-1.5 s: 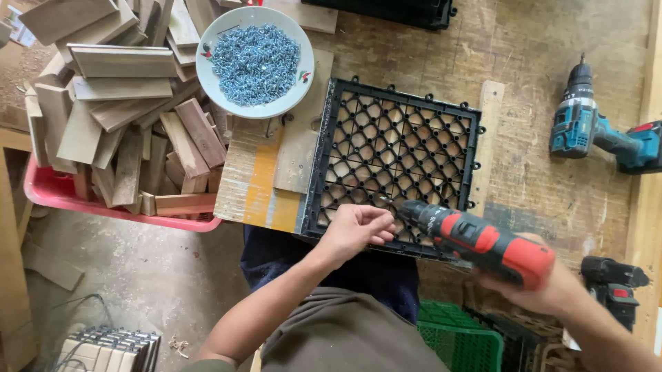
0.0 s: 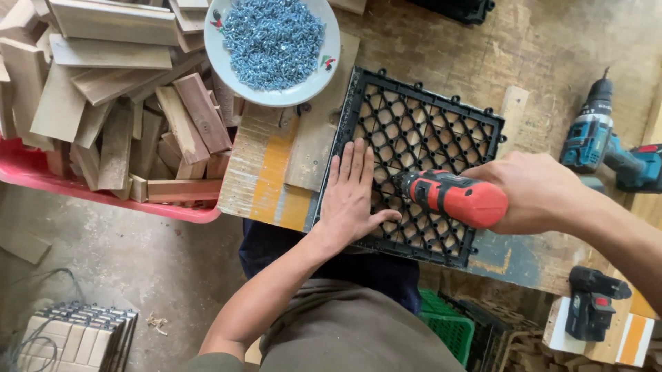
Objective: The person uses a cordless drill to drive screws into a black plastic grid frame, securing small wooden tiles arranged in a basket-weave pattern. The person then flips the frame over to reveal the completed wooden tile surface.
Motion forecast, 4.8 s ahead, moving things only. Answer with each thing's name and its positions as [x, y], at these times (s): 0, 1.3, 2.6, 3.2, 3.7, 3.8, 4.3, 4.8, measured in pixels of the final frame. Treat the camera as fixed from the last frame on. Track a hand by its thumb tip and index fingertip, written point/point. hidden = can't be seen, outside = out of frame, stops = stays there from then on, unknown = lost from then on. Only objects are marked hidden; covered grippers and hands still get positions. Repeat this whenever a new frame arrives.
red and black cordless drill: [455, 196] [463, 260] [443, 259] [432, 254] [445, 218] [446, 211] [445, 219] [446, 221]
small silver screw: hidden hidden [364, 189] [356, 196] [355, 176] [357, 169] [345, 171] [344, 184]
left hand: [401, 217]/[369, 148] [262, 52]/[263, 45] [359, 192]/[368, 188] [352, 194]/[359, 193] [324, 171]/[332, 166] [324, 172]/[331, 167] [338, 165]/[350, 174] [340, 174]/[341, 184]
right hand: [488, 209]/[477, 204] [434, 283]/[438, 277] [415, 284]/[421, 273] [411, 278]/[411, 271] [427, 251]/[436, 237] [424, 251]/[432, 235] [405, 261]/[414, 234] [419, 262]/[423, 239]

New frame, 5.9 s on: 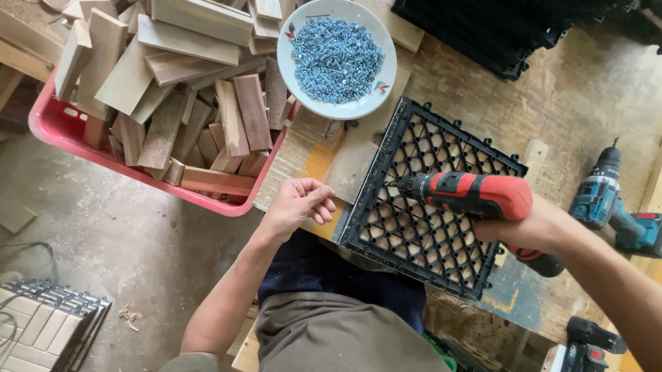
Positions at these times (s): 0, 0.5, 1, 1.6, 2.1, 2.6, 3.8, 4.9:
red and black cordless drill: [471, 195] [448, 183] [457, 211] [500, 303] [495, 303] [504, 303] [488, 274] [478, 326]
left hand: [332, 189]/[334, 198] [355, 199]/[357, 194] [366, 208]/[369, 202] [413, 221]/[414, 228] [416, 224]/[418, 232] [418, 230]/[420, 237] [379, 218]/[379, 219] [397, 237]/[403, 245]
right hand: [483, 233]/[465, 217] [472, 213]/[443, 194] [478, 237]/[473, 235] [479, 323]/[481, 324] [475, 325]/[476, 321] [485, 328]/[485, 309] [520, 307]/[516, 295] [464, 345]/[461, 337]

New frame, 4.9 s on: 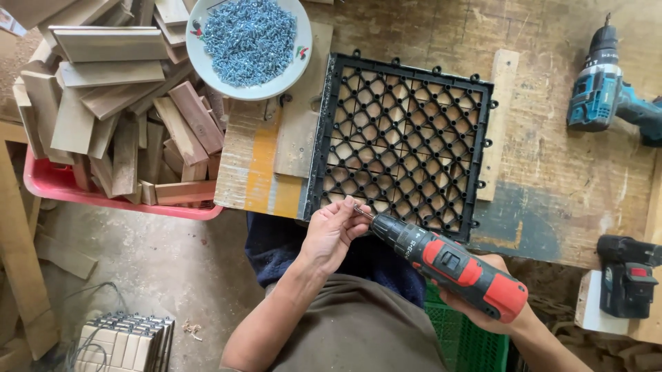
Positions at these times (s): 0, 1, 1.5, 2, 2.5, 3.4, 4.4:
red and black cordless drill: [453, 269] [417, 211] [375, 158] [370, 160] [371, 155] [454, 206] [438, 207]
small silver screw: [356, 208] [334, 177] hidden hidden hidden hidden hidden
left hand: [352, 199]/[362, 205] [328, 181]/[339, 177] [325, 189]/[340, 183] [302, 192]/[313, 191] [264, 120]/[261, 104] [285, 94]/[283, 93] [327, 163]/[331, 169]
right hand: [440, 291]/[438, 284] [425, 244]/[437, 235] [404, 181]/[415, 171] [405, 178]/[406, 171] [401, 177]/[404, 174] [449, 243]/[449, 226] [424, 245]/[422, 238]

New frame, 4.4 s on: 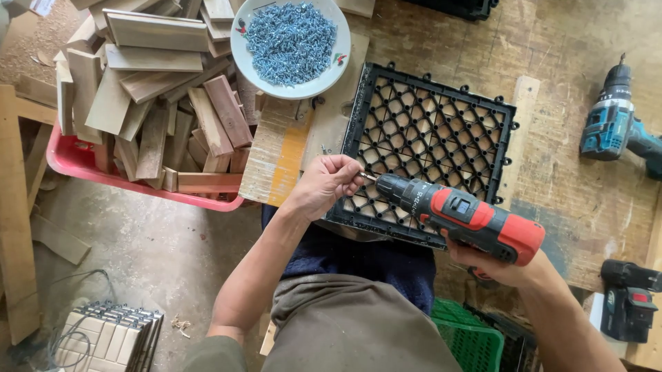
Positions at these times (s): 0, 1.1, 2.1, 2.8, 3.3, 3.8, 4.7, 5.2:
red and black cordless drill: [465, 215] [432, 179] [410, 180] [483, 218] [495, 233] [490, 249] stops
small silver screw: hidden hidden hidden [378, 176] [392, 184] [393, 189] [400, 225] [403, 224]
left hand: [359, 165]/[362, 171] [327, 153]/[327, 151] [331, 159]/[335, 154] [372, 173]/[377, 178] [389, 176]/[394, 182] [389, 178]/[392, 188] [313, 109]/[305, 88] [267, 57]/[271, 70]
right hand: [450, 251]/[448, 244] [456, 208]/[423, 188] [439, 197]/[449, 196] [478, 249]/[483, 241] [482, 265]/[478, 250] [482, 273]/[474, 261] [505, 289]/[518, 279] [509, 281]/[523, 270]

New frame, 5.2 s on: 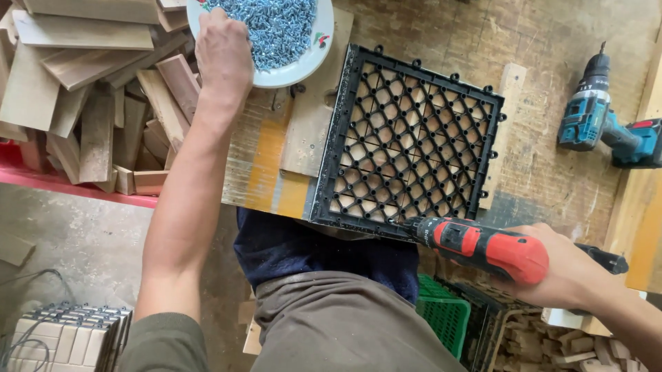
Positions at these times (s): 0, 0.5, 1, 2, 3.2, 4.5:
red and black cordless drill: [482, 246] [461, 241] [471, 255] [478, 262] [439, 226] [472, 226]
small silver screw: hidden hidden hidden [367, 196] [343, 213] hidden
left hand: [234, 31]/[238, 47] [255, 37]/[243, 38] [352, 137]/[354, 132] [363, 185]/[366, 194] [329, 210]/[321, 204] [328, 210]/[312, 195]
right hand: [498, 280]/[511, 270] [482, 266]/[494, 256] [486, 272]/[482, 261] [472, 288]/[471, 276] [457, 259]/[469, 250] [489, 249]/[456, 205]

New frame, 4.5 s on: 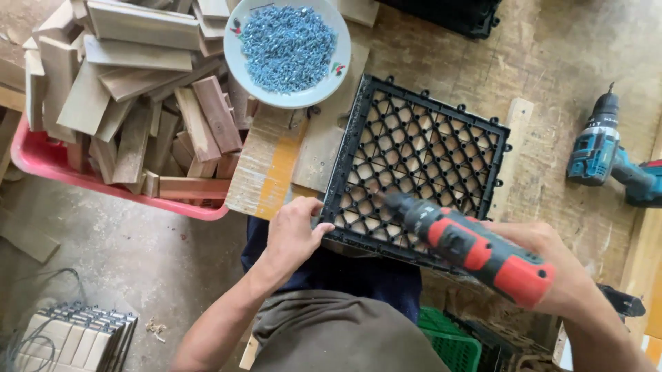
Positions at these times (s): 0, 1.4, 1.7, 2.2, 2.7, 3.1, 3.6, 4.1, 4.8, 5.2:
red and black cordless drill: [471, 248] [501, 114] [513, 100] [485, 80] [502, 41] [495, 42] [496, 54] [500, 49] [501, 45] [516, 41]
left hand: [334, 226]/[320, 212] [391, 180]/[367, 117] [392, 181]/[372, 118] [392, 177]/[370, 115] [512, 22]/[514, 11] [505, 21]/[504, 14] [505, 35]/[509, 26] [512, 42]/[521, 13] [512, 41]/[519, 8] [533, 30]/[533, 11]
right hand: [486, 272]/[455, 227] [482, 138]/[496, 137] [494, 129]/[508, 122] [475, 106]/[488, 100] [484, 92]/[500, 81] [481, 95]/[473, 79] [486, 96]/[486, 85] [490, 92]/[487, 86] [487, 86]/[484, 78] [501, 90]/[508, 76]

